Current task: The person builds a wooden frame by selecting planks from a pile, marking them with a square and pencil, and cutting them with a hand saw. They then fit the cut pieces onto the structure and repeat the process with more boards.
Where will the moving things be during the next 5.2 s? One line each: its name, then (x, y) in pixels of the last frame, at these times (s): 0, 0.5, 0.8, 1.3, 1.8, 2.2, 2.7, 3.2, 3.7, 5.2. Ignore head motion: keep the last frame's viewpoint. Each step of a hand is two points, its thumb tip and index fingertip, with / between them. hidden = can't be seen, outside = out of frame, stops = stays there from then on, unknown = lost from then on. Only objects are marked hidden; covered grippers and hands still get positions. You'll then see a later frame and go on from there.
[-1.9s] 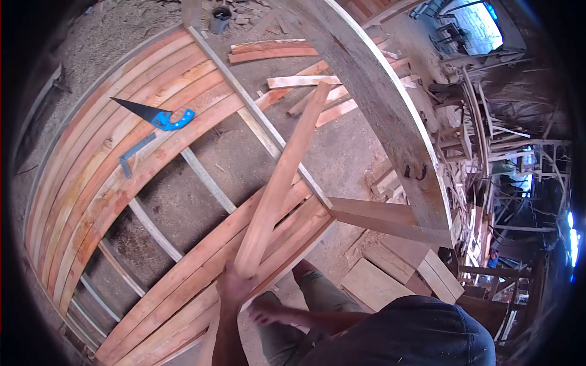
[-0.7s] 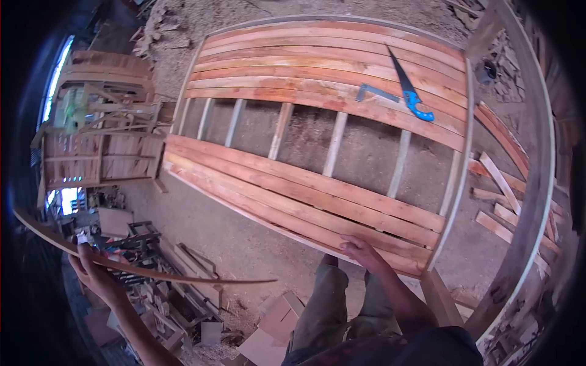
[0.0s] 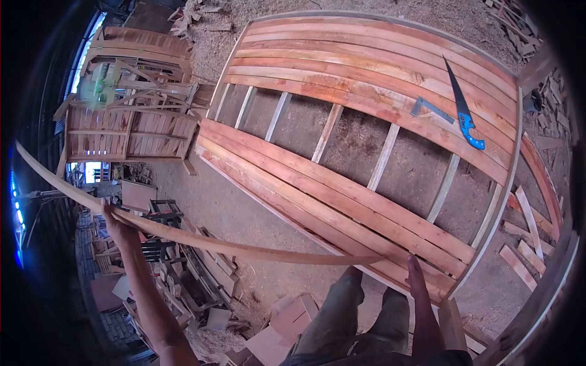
long reddish wooden plank: (151, 228) (262, 208) (285, 164) (344, 154) (399, 155) (412, 168) (412, 168) (412, 168) (419, 190) (429, 201)
metal try square: (430, 107) (430, 107) (430, 107) (430, 107) (430, 107) (420, 107) (441, 191) (415, 99) stops
left hand: (103, 203)/(113, 201) (210, 180)/(216, 185) (259, 145)/(263, 156) (313, 148)/(313, 157) (411, 117)/(401, 104) (412, 106)/(404, 97) (444, 180)/(451, 173) (416, 112)/(411, 116) (433, 204)/(424, 191) (450, 212)/(449, 194)
right hand: (410, 258)/(412, 254) (478, 249)/(476, 243) (482, 252)/(477, 253) (471, 219)/(471, 214) (456, 200)/(456, 197) (510, 242)/(513, 233) (526, 298)/(531, 291) (487, 267)/(493, 261) (484, 260)/(476, 264) (474, 269)/(470, 268)

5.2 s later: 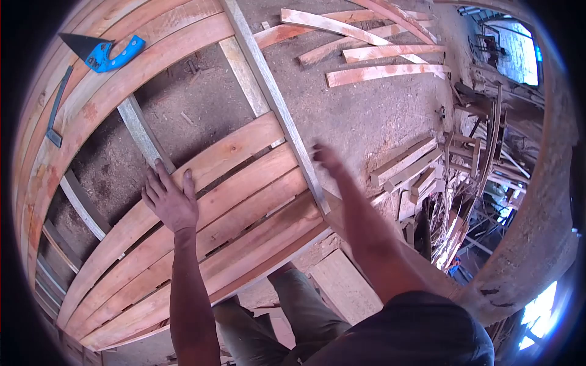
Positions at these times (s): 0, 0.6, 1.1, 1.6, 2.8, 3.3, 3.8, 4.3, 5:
long reddish wooden plank: (137, 222) (139, 223) (143, 226) (126, 244) (189, 217) (187, 217) (121, 217) stops
yellow pencil: hidden hidden (288, 101) hidden (289, 100) (288, 98) (322, 108) hidden hidden
left hand: (185, 172)/(156, 160) (188, 177)/(167, 158) (191, 181)/(172, 163) (103, 228)/(91, 233) (188, 1)/outside (190, 2)/outside (229, 261)/(213, 246) outside (497, 270)/(508, 261)
right hand: (316, 145)/(311, 146) (300, 113)/(299, 123) (268, 134)/(283, 117) (268, 131)/(273, 122) (271, 134)/(282, 116) (269, 132)/(281, 118) (284, 132)/(305, 112) (349, 309)/(348, 306) (421, 249)/(414, 253)

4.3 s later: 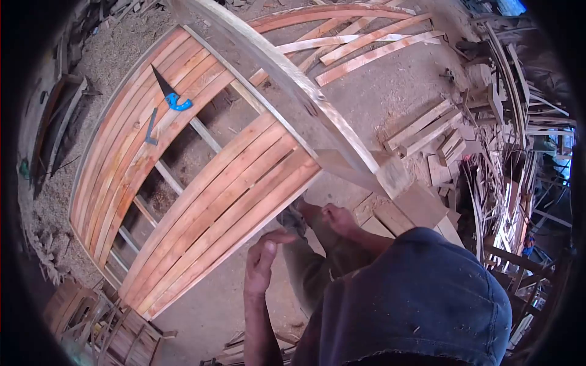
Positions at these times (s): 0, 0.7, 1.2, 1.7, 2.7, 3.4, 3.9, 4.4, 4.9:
plank with one dark brown face: (380, 34) (380, 34) (380, 34) (380, 34) (382, 33) (415, 8) (435, 4) outside outside
left hand: (271, 243)/(289, 238) (374, 114)/(362, 98) (385, 104)/(358, 108) (359, 112)/(345, 118) (339, 61)/(333, 52) (403, 12)/(400, 18) outside/(440, 3) outside (392, 3)/(381, 12)
right hand: (326, 213)/(326, 213) (420, 182)/(417, 189) (422, 139)/(419, 145) (389, 55)/(388, 60) (367, 45)/(362, 46) (406, 33)/(398, 33) (445, 3)/(437, 3) outside (404, 12)/(403, 15)

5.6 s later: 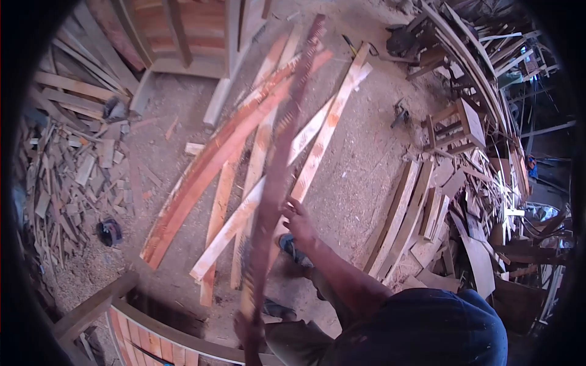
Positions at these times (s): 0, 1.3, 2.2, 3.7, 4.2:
plank with one dark brown face: (279, 160) (241, 103) stops
pale plank with orange patches: (275, 174) (306, 155) (296, 194) (282, 202) (236, 232)
left hand: (260, 318)/(239, 312) (252, 252)/(242, 241) (263, 317)/(254, 303) (248, 346)/(245, 337) (196, 360)/(190, 357)
right hand: (283, 209)/(285, 199) (291, 268)/(288, 252) (299, 209)/(316, 197) (302, 190)/(296, 186) (249, 212)/(247, 209)

